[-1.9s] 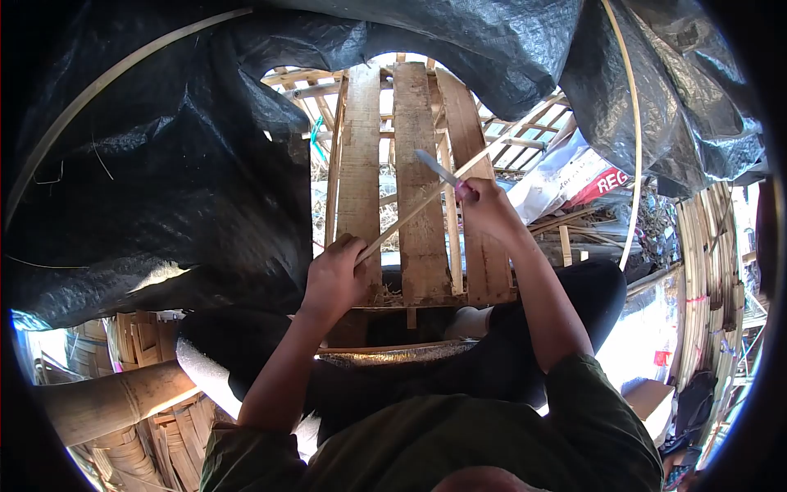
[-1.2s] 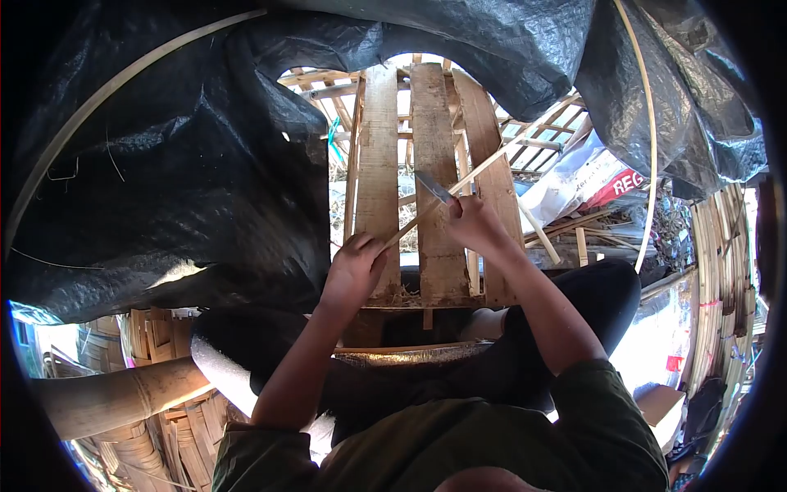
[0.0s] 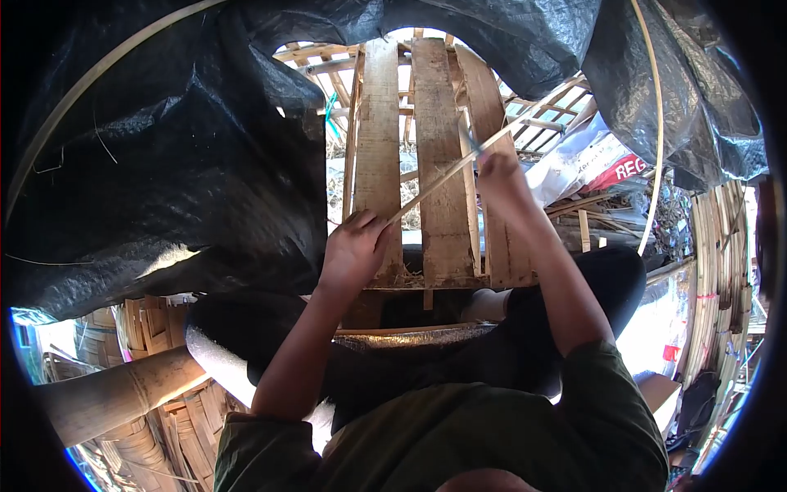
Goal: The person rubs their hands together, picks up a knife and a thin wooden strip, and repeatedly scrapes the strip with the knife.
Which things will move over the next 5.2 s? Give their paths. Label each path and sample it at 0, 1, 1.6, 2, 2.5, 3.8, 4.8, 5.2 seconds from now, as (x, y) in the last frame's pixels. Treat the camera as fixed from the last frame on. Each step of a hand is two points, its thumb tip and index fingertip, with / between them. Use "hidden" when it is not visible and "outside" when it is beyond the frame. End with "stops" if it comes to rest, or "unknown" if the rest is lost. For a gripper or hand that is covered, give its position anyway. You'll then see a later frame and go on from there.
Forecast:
knife with pink handle: (476, 148) (463, 157) (441, 179) (442, 181) (458, 177) (454, 180) (461, 176) (454, 175)
thin wooden strip: (480, 150) (490, 152) (486, 155) (487, 157) (502, 156) (495, 160) (498, 153) (491, 155)
left hand: (387, 229)/(383, 226) (408, 220)/(402, 220) (407, 219)/(402, 218) (389, 235)/(386, 226) (413, 234)/(415, 228) (416, 235)/(417, 224) (408, 231)/(409, 217) (402, 239)/(406, 220)
right hand: (476, 164)/(482, 175) (471, 169)/(474, 188) (453, 191)/(458, 211) (451, 187)/(457, 203) (471, 175)/(479, 197) (466, 186)/(469, 202) (473, 175)/(478, 195) (462, 179)/(466, 195)

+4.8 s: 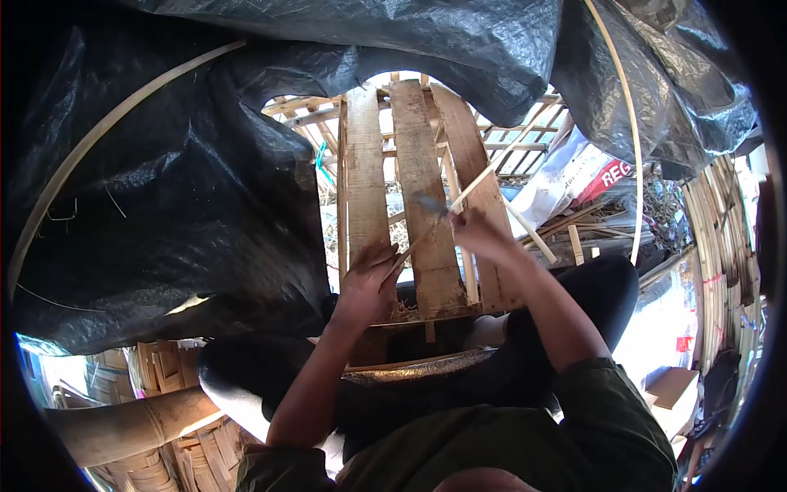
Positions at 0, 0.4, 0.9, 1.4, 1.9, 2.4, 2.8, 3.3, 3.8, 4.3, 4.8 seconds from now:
knife with pink handle: (444, 212) (436, 212) (459, 195) (445, 207) (423, 225) (428, 215) (442, 206) (446, 206) (456, 193) (407, 251) (434, 216)
thin wooden strip: (473, 186) (467, 189) (470, 186) (460, 192) (461, 192) (471, 185) (469, 185) (470, 184) (467, 184) (463, 187) (453, 194)
left hand: (397, 269)/(398, 256) (392, 277)/(395, 259) (393, 273)/(395, 259) (392, 271)/(394, 257) (393, 269)/(395, 254) (386, 279)/(392, 255) (385, 282)/(389, 263) (386, 280)/(386, 264) (385, 280)/(387, 266) (389, 274)/(390, 258) (391, 273)/(390, 262)
right hand: (454, 210)/(462, 227) (443, 215)/(450, 229) (452, 208)/(460, 224) (452, 213)/(454, 229) (434, 221)/(441, 232) (434, 221)/(441, 231) (443, 219)/(451, 235) (454, 209)/(463, 223) (460, 200)/(468, 218) (417, 241)/(433, 264) (435, 220)/(444, 241)

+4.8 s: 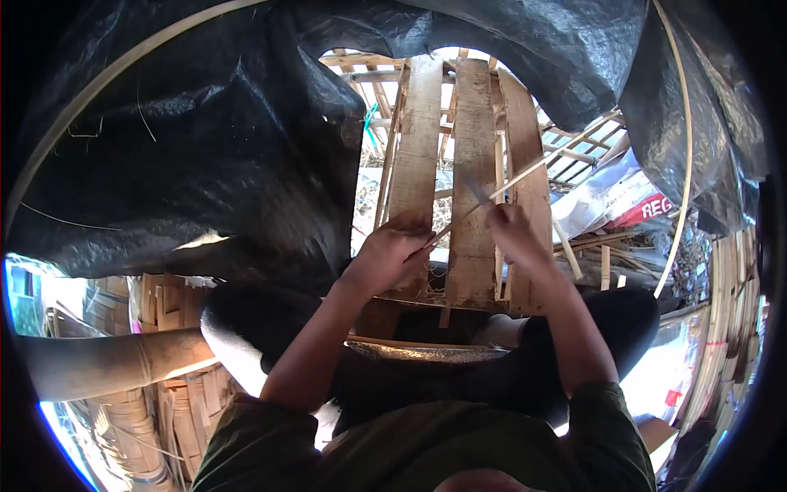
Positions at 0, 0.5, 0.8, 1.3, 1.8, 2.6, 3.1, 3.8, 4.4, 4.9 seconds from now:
knife with pink handle: (484, 202) (445, 221) (444, 220) (521, 188) (501, 188) (469, 185) (481, 177) (531, 169) (530, 171) (517, 177)
thin wooden strip: (510, 184) (523, 176) (522, 178) (533, 176) (526, 182) (521, 180) (534, 174) (542, 162) (539, 160) (540, 168)
left hand: (430, 250)/(431, 239) (428, 250)/(435, 236) (430, 251)/(435, 238) (430, 251)/(434, 240) (412, 252)/(410, 247) (392, 250)/(396, 235) (442, 242)/(433, 231) (440, 239)/(448, 223) (450, 226)/(448, 223) (453, 230)/(447, 230)
right hand: (485, 207)/(488, 229) (434, 246)/(453, 259) (443, 244)/(454, 254) (525, 202)/(534, 207) (515, 201)/(514, 193) (481, 194)/(477, 191) (488, 195)/(481, 190) (536, 175)/(540, 183) (531, 175)/(532, 190) (520, 183)/(522, 199)

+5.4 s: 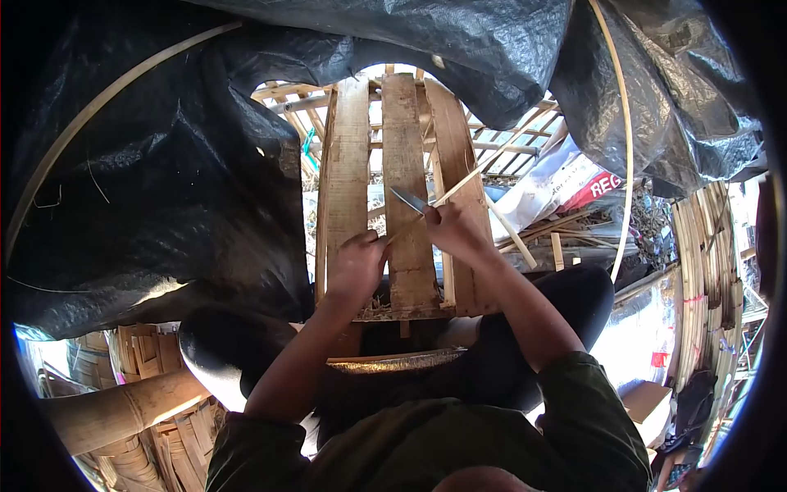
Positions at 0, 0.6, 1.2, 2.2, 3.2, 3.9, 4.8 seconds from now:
knife with pink handle: (421, 207) (490, 157) (429, 197) (416, 209) (446, 185) (431, 206) (415, 214)
left hand: (388, 248)/(382, 250) (389, 246)/(384, 247) (388, 245)/(384, 243) (359, 272)/(355, 264) (373, 256)/(373, 253) stops
right hand: (434, 202)/(444, 217) (487, 160)/(488, 182) (441, 193)/(450, 207) (423, 210)/(428, 221) (453, 186)/(461, 203) (442, 202)/(450, 221) (421, 216)/(430, 232)

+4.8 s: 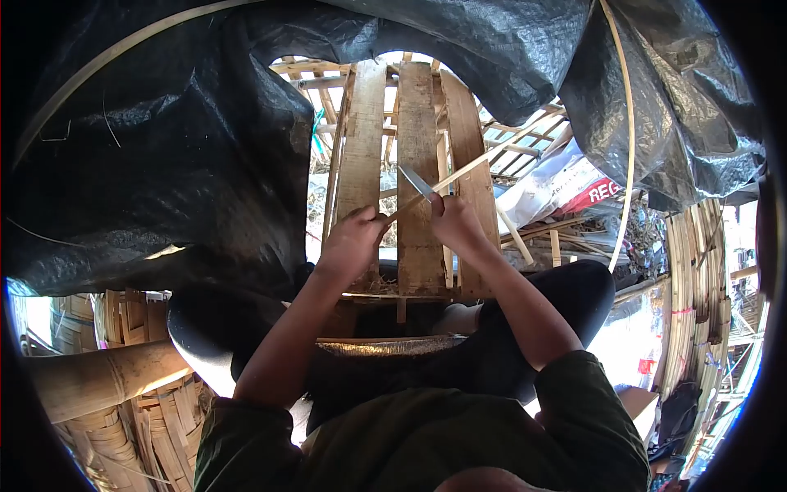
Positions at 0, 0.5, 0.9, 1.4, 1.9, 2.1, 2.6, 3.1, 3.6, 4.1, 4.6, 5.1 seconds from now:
knife with pink handle: (428, 192) (467, 169) (418, 201) (415, 196) (474, 166) (427, 194) (449, 176) (432, 191) (417, 198) (416, 201) (423, 198) (437, 188)
right hand: (434, 194)/(440, 212) (465, 176)/(468, 194) (434, 193)/(439, 216) (423, 196)/(431, 213) (477, 167)/(481, 184) (439, 189)/(446, 207) (455, 173)/(460, 194) (440, 187)/(447, 204) (427, 195)/(435, 211) (426, 202)/(436, 208) (435, 199)/(443, 206) (440, 191)/(445, 209)

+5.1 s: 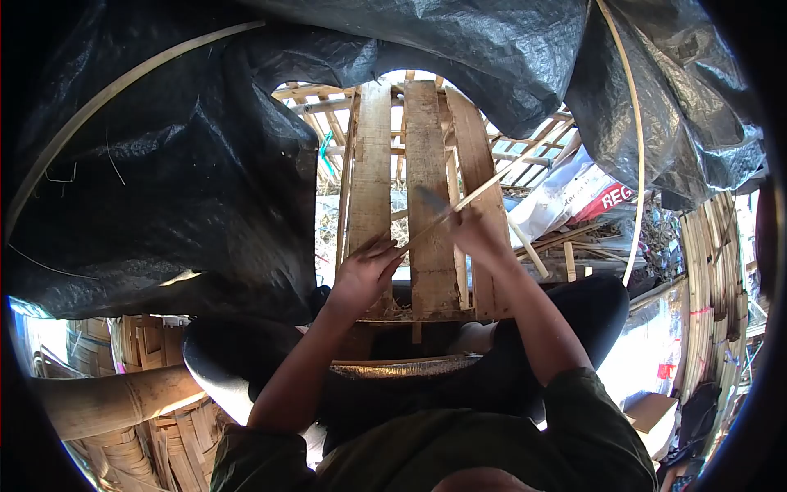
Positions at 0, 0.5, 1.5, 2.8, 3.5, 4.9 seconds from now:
knife with pink handle: (446, 210) (456, 202) (460, 199) (446, 193) (417, 196) (453, 208)
thin wooden strip: (477, 192) (473, 195) (475, 195) (453, 175) (442, 200) (433, 211)
left hand: (398, 259)/(400, 249) (398, 260)/(400, 249) (397, 260)/(398, 250) (323, 253)/(327, 242) (307, 268)/(306, 257) (376, 238)/(375, 234)
right hand: (448, 214)/(456, 231) (461, 207)/(465, 227) (458, 206)/(464, 228) (455, 210)/(459, 175) (429, 203)/(434, 200) (469, 217)/(472, 207)

